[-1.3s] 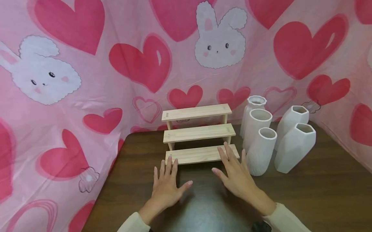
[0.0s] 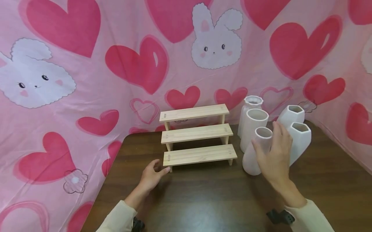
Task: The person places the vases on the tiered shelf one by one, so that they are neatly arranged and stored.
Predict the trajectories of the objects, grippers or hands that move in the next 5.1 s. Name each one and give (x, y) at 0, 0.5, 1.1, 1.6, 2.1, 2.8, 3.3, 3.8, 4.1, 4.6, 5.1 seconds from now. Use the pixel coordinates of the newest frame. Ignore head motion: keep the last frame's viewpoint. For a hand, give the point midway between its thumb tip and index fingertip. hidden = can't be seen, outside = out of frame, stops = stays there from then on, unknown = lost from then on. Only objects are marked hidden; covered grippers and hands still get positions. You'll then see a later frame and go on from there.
white tapered textured vase: (256, 151) (257, 151) (257, 151) (252, 152) (241, 154) (217, 152) (199, 146) (187, 141) (186, 139) (184, 139) (183, 138)
right hand: (264, 132) (266, 133) (260, 134) (258, 135) (246, 135) (215, 133) (196, 127) (183, 121) (181, 121) (177, 121) (175, 122)

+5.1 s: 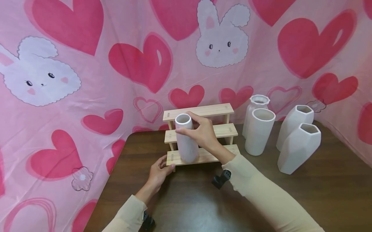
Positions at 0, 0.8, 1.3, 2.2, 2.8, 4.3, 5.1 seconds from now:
white faceted vase: (299, 148) (299, 148) (299, 148) (299, 148) (299, 146) (290, 147) (270, 145)
right hand: (179, 122) (190, 122) (214, 125) (278, 108) (309, 128) (305, 128) (280, 125)

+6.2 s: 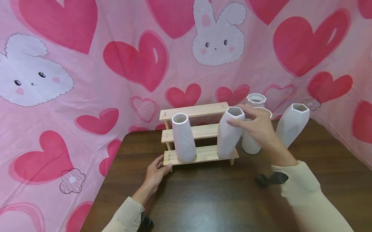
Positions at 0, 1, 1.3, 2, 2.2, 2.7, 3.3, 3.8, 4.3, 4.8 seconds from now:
white faceted vase: (230, 133) (215, 133) stops
white cylindrical vase: (253, 136) (253, 136) (253, 136) (253, 136) (253, 136) (253, 136) (253, 136) (258, 130) stops
right hand: (231, 113) (213, 114) (213, 113) (216, 113) (223, 112) (247, 107) (271, 105) (262, 112) (260, 114) (261, 115)

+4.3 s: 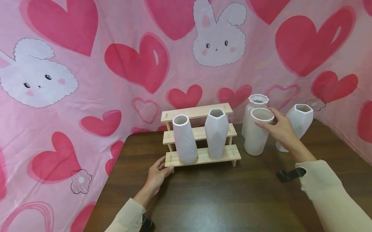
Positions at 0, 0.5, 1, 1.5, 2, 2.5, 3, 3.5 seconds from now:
white cylindrical vase: (258, 132) (257, 132) (257, 130) (259, 120) (254, 104) (244, 90) (232, 81) (214, 78)
right hand: (262, 115) (262, 116) (264, 114) (269, 104) (267, 83) (258, 68) (243, 58) (222, 58)

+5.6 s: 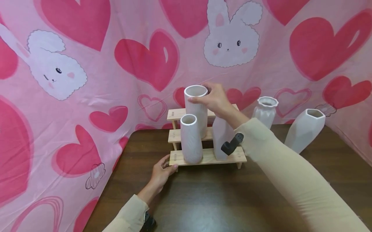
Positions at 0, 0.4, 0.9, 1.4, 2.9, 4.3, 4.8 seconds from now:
white faceted vase: (305, 131) (305, 131) (305, 131) (305, 131) (301, 136) (300, 134) (291, 126)
right hand: (192, 93) (192, 95) (192, 94) (221, 89) (313, 114) (309, 117) (302, 109)

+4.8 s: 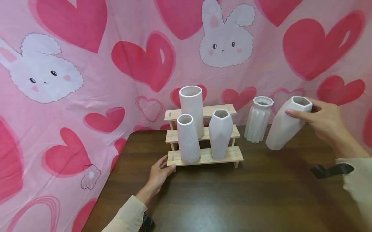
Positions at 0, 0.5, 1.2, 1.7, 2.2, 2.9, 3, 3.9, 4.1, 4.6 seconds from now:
white faceted vase: (288, 123) (272, 112) (243, 105) (228, 103) (224, 103) stops
right hand: (297, 106) (278, 94) (244, 87) (227, 88) (220, 90) (221, 90) (221, 90) (234, 86) (239, 88) (258, 94)

